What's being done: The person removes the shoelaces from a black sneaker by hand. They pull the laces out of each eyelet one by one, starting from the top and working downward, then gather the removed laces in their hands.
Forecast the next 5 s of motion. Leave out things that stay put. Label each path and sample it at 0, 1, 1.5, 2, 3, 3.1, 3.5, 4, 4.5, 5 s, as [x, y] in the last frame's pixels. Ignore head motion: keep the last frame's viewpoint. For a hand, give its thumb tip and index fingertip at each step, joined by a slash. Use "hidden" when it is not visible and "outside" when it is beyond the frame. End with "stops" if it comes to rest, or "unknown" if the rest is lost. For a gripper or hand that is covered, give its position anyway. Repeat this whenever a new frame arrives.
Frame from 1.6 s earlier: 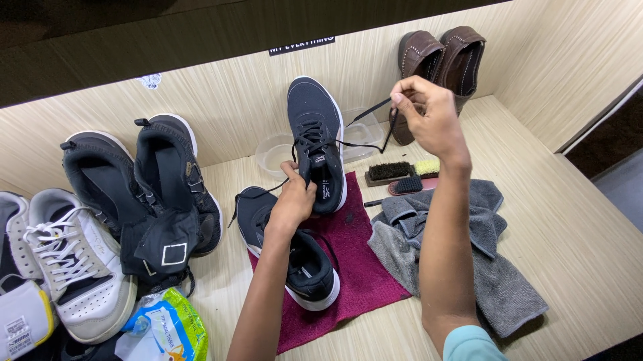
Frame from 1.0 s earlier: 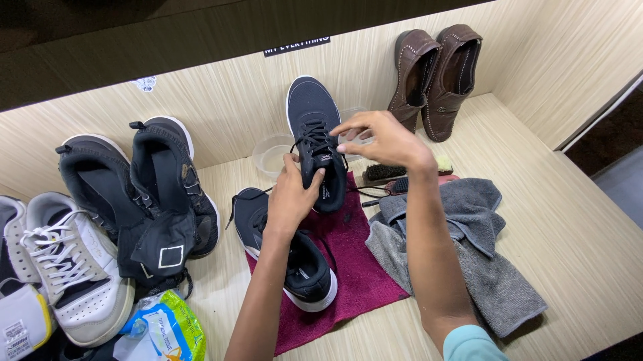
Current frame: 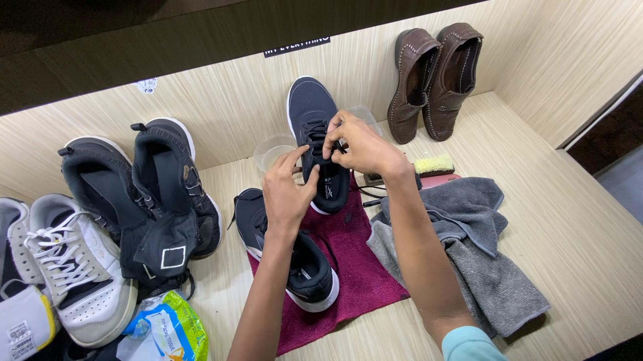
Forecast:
black shoelace: [323, 145] [320, 142] [320, 143] [324, 138] [340, 154] [339, 154] [335, 152] stops
left hand: [315, 168]/[309, 149] [312, 168]/[308, 150] [317, 172]/[307, 151] [314, 173]/[305, 153] [307, 172]/[324, 146] [303, 172]/[324, 148] [304, 171]/[323, 152] [302, 174]/[325, 158] [307, 170]/[314, 146] [307, 171]/[312, 147]
right hand: [335, 155]/[323, 158] [336, 163]/[320, 163] [320, 151]/[312, 146] [330, 123]/[326, 120] [368, 129]/[357, 123] [351, 144]/[343, 139] [342, 158]/[336, 149] [372, 131]/[359, 127] [340, 170]/[334, 156] [347, 157]/[344, 152]

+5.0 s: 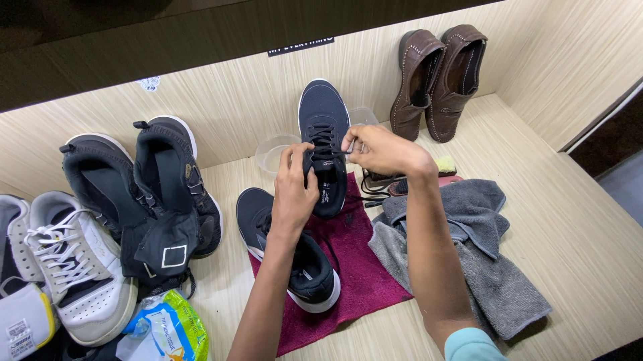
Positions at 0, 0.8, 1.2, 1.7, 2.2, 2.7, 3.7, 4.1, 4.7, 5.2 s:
black shoelace: [337, 151] [329, 146] [324, 150] [327, 146] [327, 146] [324, 145] [330, 146] [324, 152] [322, 145] [321, 154]
left hand: [310, 171]/[315, 147] [314, 170]/[308, 144] [316, 172]/[308, 149] [315, 175]/[309, 164] [316, 175]/[308, 165] [315, 175]/[307, 166] [319, 177]/[309, 165] stops
right hand: [350, 158]/[347, 152] [339, 138]/[329, 134] [318, 154]/[315, 147] [323, 139]/[321, 132] [326, 138]/[329, 145] [319, 147]/[319, 143] [317, 128]/[321, 120] [318, 155]/[318, 154] [317, 114]/[317, 122] [312, 158]/[310, 149]

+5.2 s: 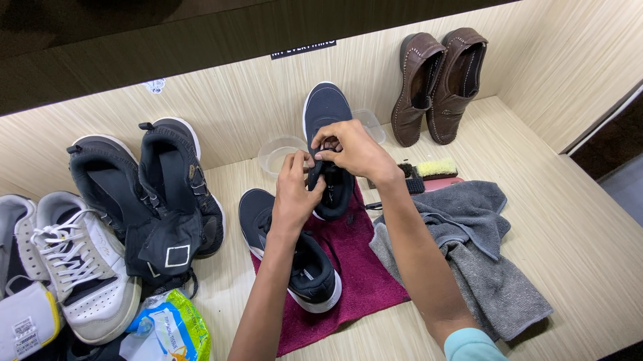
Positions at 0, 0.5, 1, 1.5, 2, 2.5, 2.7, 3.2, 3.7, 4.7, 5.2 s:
black shoelace: [323, 153] [324, 142] [327, 144] [323, 152] [325, 154] [327, 142] [328, 137] [324, 145] [331, 143] [341, 153] [343, 155]
left hand: [322, 179]/[313, 166] [322, 179]/[311, 163] [319, 179]/[311, 165] [320, 179]/[311, 163] [321, 180]/[312, 166] [321, 179]/[312, 164] [324, 179]/[313, 165] [321, 177]/[313, 159] [330, 177]/[324, 163] [325, 175]/[332, 162] [324, 174]/[330, 164]
right hand: [315, 158]/[313, 149] [310, 135]/[308, 133] [331, 133]/[321, 133] [313, 156]/[306, 155] [319, 151]/[326, 153] [323, 115]/[327, 123] [348, 96]/[341, 104] [321, 136]/[326, 129] [319, 125]/[314, 125] [355, 150]/[354, 144] [350, 178]/[345, 151]

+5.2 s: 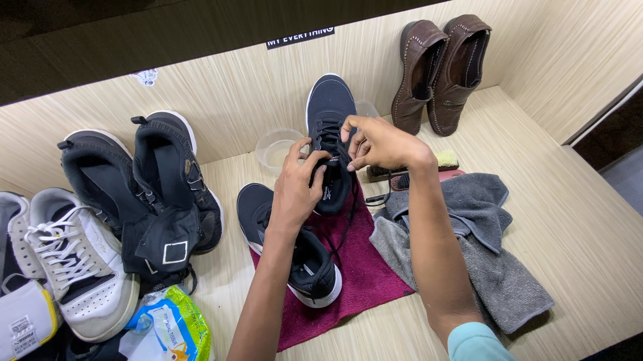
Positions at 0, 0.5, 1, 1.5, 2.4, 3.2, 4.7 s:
black sneaker with white sole: [332, 143] [331, 145] [330, 145] [330, 145] [330, 146] [336, 150] [308, 135]
black shoelace: [343, 148] [348, 140] [359, 123] [360, 138] [336, 144] [345, 140] [325, 140]
left hand: [323, 168]/[329, 158] [323, 168]/[332, 148] [312, 179]/[345, 150] [309, 176]/[325, 163] [316, 173]/[328, 141] [316, 173]/[321, 147] [297, 180]/[289, 163]
right hand: [350, 172]/[344, 144] [358, 119]/[354, 116] [384, 96]/[380, 92] [391, 142]/[384, 130] [339, 152]/[335, 144] [344, 119]/[352, 139] [325, 113]/[323, 126]

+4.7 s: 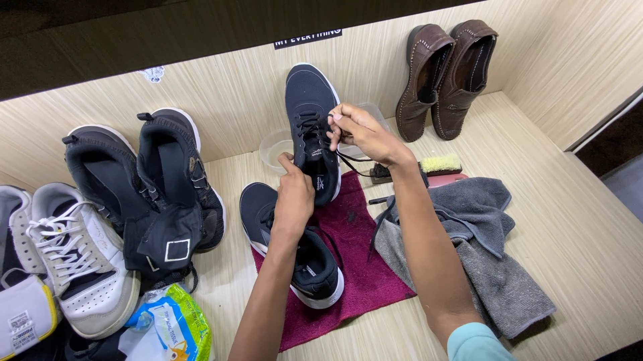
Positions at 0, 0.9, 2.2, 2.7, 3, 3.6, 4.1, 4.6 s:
black shoelace: [332, 140] [340, 136] [343, 126] [343, 131] [346, 138] [334, 142] [352, 143] [339, 150]
right hand: [332, 113]/[330, 126] [363, 125]/[347, 104] [379, 86]/[384, 44] [387, 106]/[368, 110] [362, 132]/[359, 114] [332, 142]/[336, 142] [395, 91]/[395, 98] [343, 137]/[337, 120]

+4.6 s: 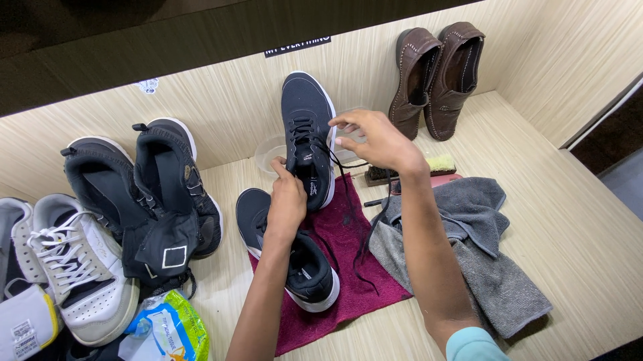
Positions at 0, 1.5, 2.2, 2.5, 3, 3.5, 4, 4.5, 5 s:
black shoelace: [332, 155] [306, 171] [300, 152] [302, 145] [308, 143] [302, 141] [300, 141] [307, 143] [305, 133]
left hand: [292, 183]/[287, 166] [297, 176]/[278, 152] [295, 170]/[288, 164] [303, 165]/[291, 165] [326, 169]/[292, 153] [305, 176]/[284, 135] [302, 182]/[295, 161] [304, 184]/[298, 169] [304, 177]/[292, 163]
right hand: [334, 143]/[329, 126] [309, 248]/[299, 262] [304, 144]/[287, 137] [299, 140]/[291, 135] [306, 125]/[301, 132] [302, 126]/[292, 132] [307, 121]/[292, 131] [308, 138]/[310, 145] [312, 107]/[305, 123]

